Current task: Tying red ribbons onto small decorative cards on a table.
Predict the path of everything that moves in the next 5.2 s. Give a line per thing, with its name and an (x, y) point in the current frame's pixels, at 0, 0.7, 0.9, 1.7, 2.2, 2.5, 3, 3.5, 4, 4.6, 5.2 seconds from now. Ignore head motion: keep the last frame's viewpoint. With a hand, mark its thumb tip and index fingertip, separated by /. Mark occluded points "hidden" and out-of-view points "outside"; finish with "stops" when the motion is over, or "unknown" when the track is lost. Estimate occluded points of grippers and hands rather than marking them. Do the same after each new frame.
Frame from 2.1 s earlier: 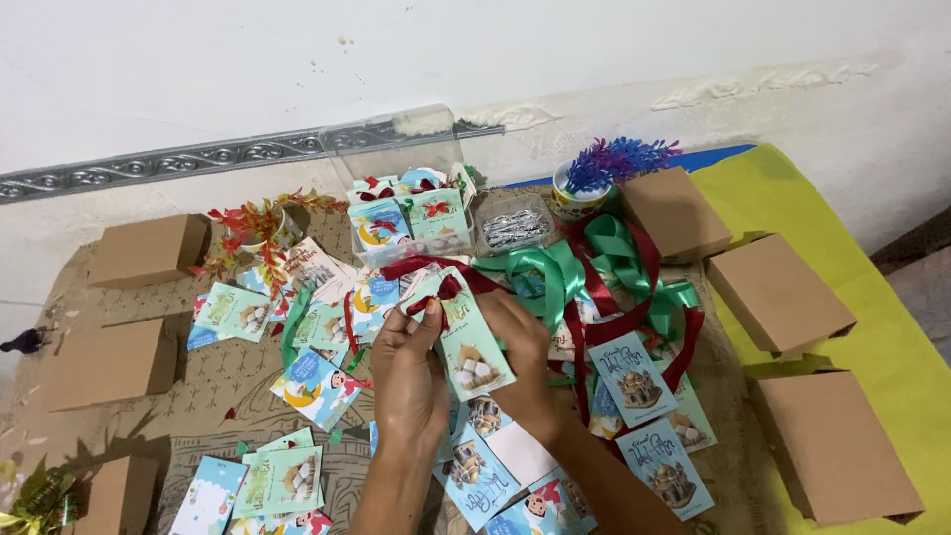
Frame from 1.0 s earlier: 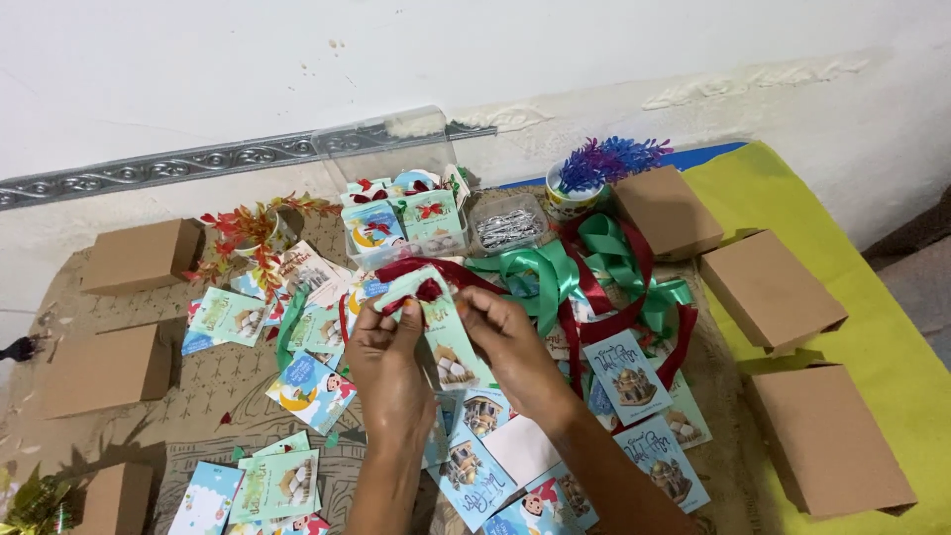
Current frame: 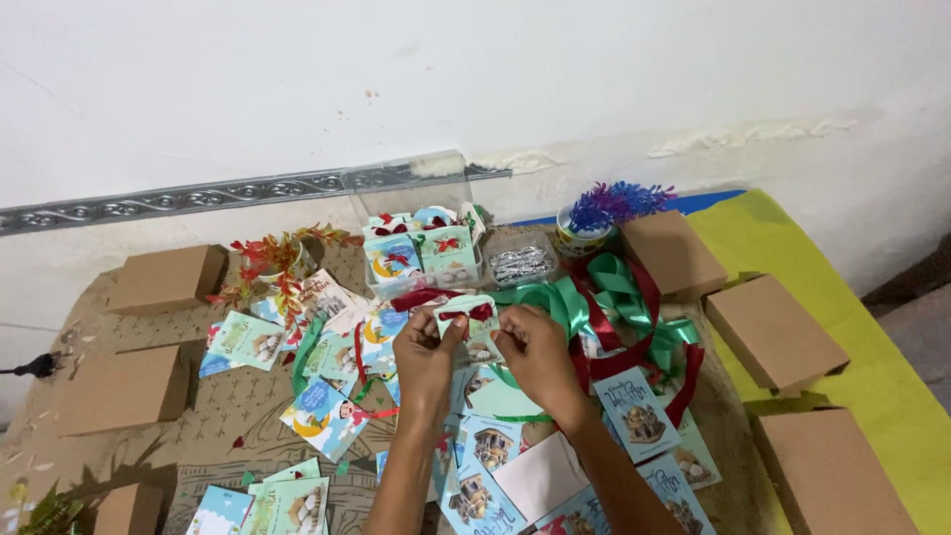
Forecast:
green card with dark red bow: (470, 328) (453, 291) (419, 249) (388, 274) stops
left hand: (462, 323)/(456, 320) (421, 346)/(422, 343) (415, 349)/(419, 347) (414, 349)/(421, 347) (417, 348)/(421, 346) (415, 348)/(421, 347) (415, 351)/(420, 349) (396, 360)/(371, 342) (362, 359)/(361, 348) (345, 370)/(333, 362) (336, 350)/(334, 351)
right hand: (498, 336)/(499, 333) (485, 294)/(501, 317) (446, 254)/(442, 259) (421, 270)/(417, 283) (522, 258)/(511, 264) (517, 259)/(512, 269) (529, 247)/(529, 248) (479, 366)/(473, 367) (480, 367)/(473, 363) (457, 384)/(445, 385) (436, 411)/(434, 414)

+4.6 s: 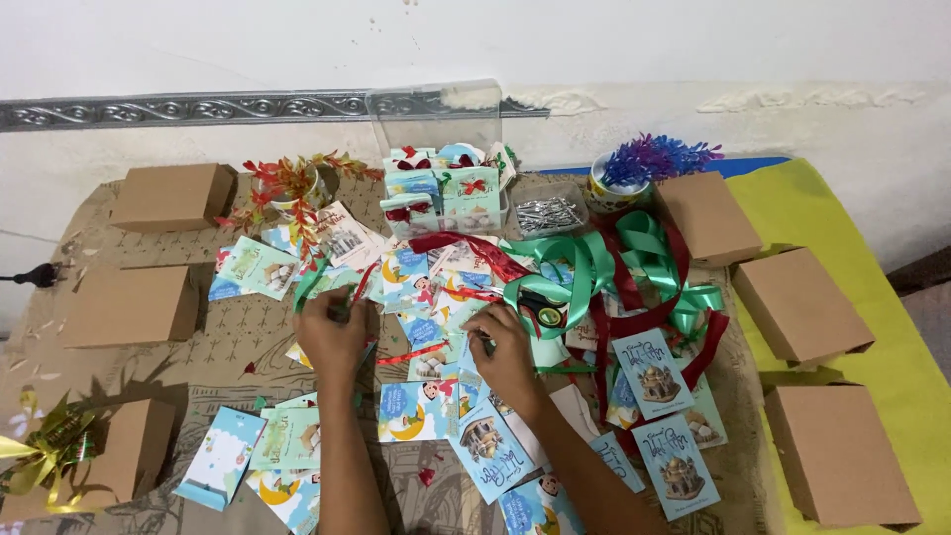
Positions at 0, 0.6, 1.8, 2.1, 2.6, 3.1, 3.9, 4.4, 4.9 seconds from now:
short thin green ribbon: hidden (554, 369) (554, 369) (554, 369) (536, 373) (499, 320) (496, 316) (496, 323) (476, 306)
thin red ribbon piece: (364, 281) hidden (391, 274) stops
left hand: (358, 306)/(346, 297) (352, 285)/(350, 286) (365, 292)/(372, 283) (367, 295)/(377, 284) (366, 293)/(376, 284) (484, 309)/(496, 289) (484, 332)/(489, 334) (483, 346)/(492, 340) (456, 304)/(462, 298)
right hand: (476, 330)/(464, 330) (451, 354)/(449, 358) (586, 274)/(582, 269) (589, 330)/(596, 340) (550, 359)/(563, 367) (514, 323)/(513, 323) (512, 302)/(505, 302) (515, 300)/(506, 303) (485, 316)/(483, 320)

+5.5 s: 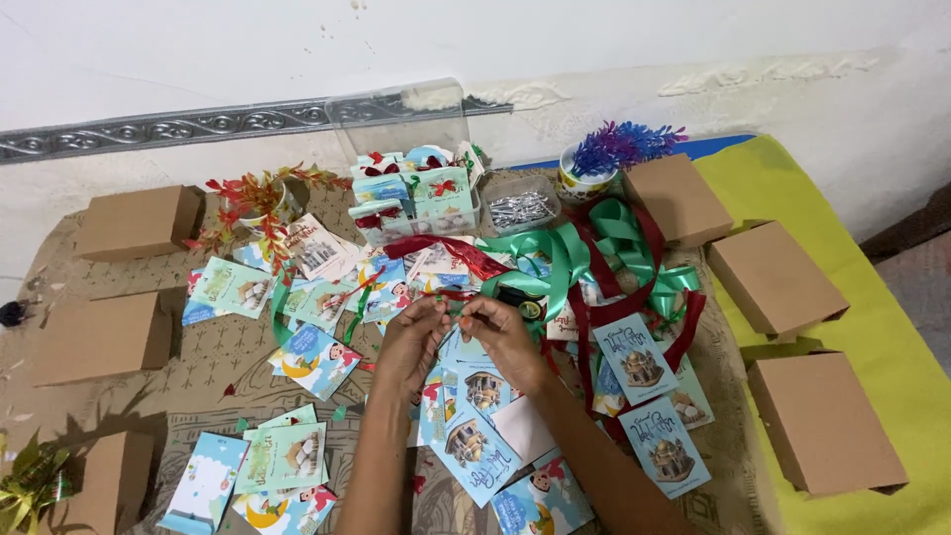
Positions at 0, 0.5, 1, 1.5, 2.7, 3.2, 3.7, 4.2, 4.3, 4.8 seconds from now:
short thin green ribbon: (453, 315) (464, 314) (467, 303) stops
left hand: (442, 308)/(444, 300) (459, 311)/(455, 302) (456, 308)/(460, 303) (458, 309)/(458, 305) (463, 314)/(459, 302) (461, 311)/(459, 301) stops
right hand: (461, 318)/(461, 314) (473, 306)/(473, 307) stops

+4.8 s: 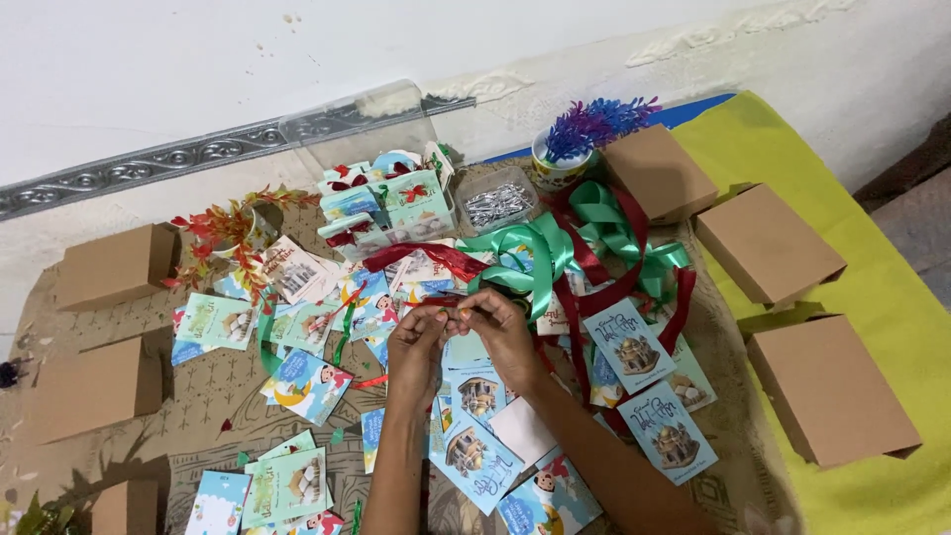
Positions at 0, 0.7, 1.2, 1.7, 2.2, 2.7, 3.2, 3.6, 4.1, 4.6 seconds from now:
left hand: (443, 315)/(444, 307) (448, 321)/(445, 318) (446, 322)/(446, 315) (448, 325)/(450, 314) (452, 326)/(453, 312) (447, 324)/(449, 315) (443, 331)/(442, 328) (435, 339)/(437, 334) (441, 335)/(438, 325) (453, 327)/(449, 320)
right hand: (463, 311)/(461, 308) (464, 312)/(459, 310) (460, 315)/(449, 315) (459, 315)/(448, 312) (460, 320)/(458, 310) (455, 324)/(454, 316) (448, 328)/(446, 332) (449, 324)/(442, 331) (450, 327)/(444, 326) (457, 325)/(453, 324)

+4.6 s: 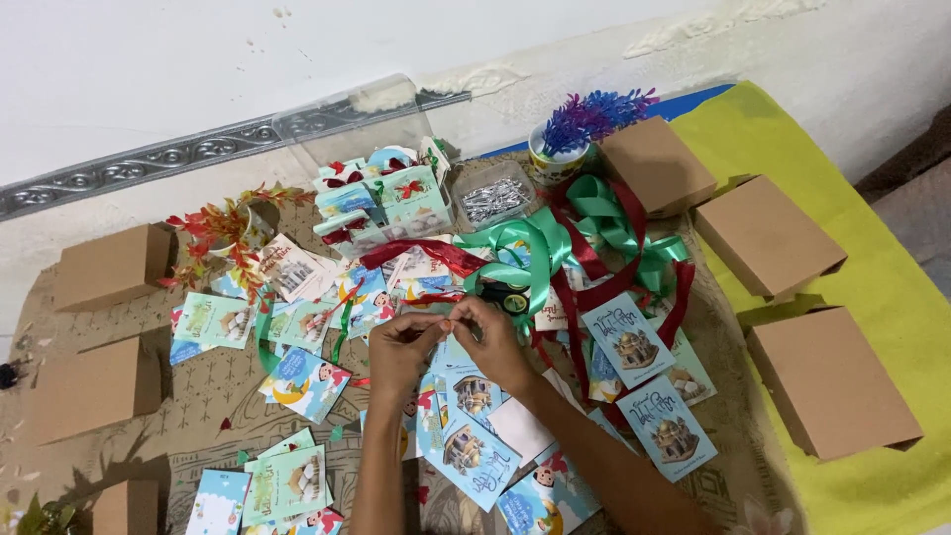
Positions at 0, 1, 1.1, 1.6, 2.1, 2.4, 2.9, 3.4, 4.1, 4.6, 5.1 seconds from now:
left hand: (450, 323)/(447, 316) (447, 319)/(442, 314) (446, 319)/(442, 313) (443, 323)/(442, 317) (443, 325)/(445, 318) (438, 321)/(440, 317) (433, 317)/(432, 313) (434, 316)/(433, 310) (434, 314)/(435, 306) (448, 318)/(436, 297) (452, 321)/(439, 299)

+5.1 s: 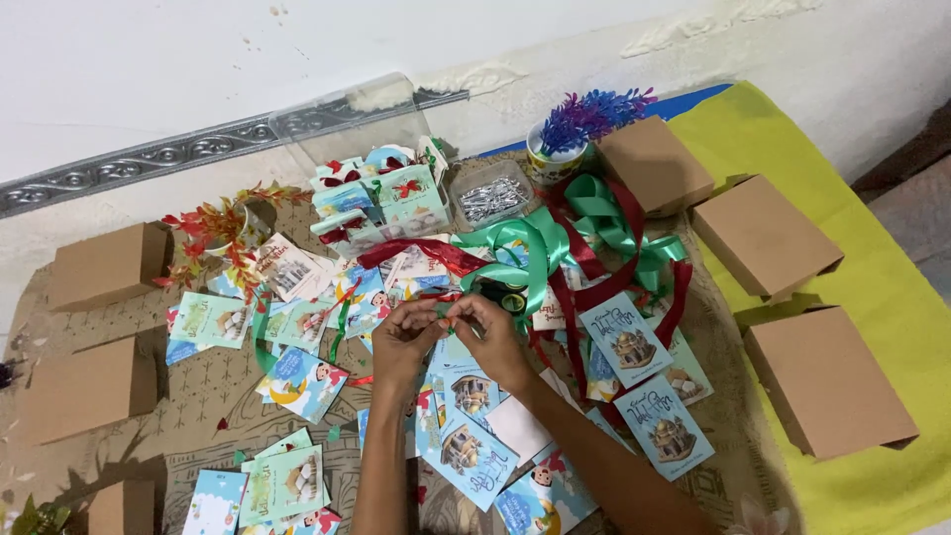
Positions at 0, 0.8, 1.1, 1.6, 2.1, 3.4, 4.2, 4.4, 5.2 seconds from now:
right hand: (455, 317)/(449, 312) (452, 315)/(445, 309) (451, 314)/(442, 304) (451, 314)/(445, 323) (451, 314)/(444, 311) (452, 314)/(447, 317) (447, 322)/(445, 318) (446, 322)/(443, 328) (453, 321)/(450, 333)

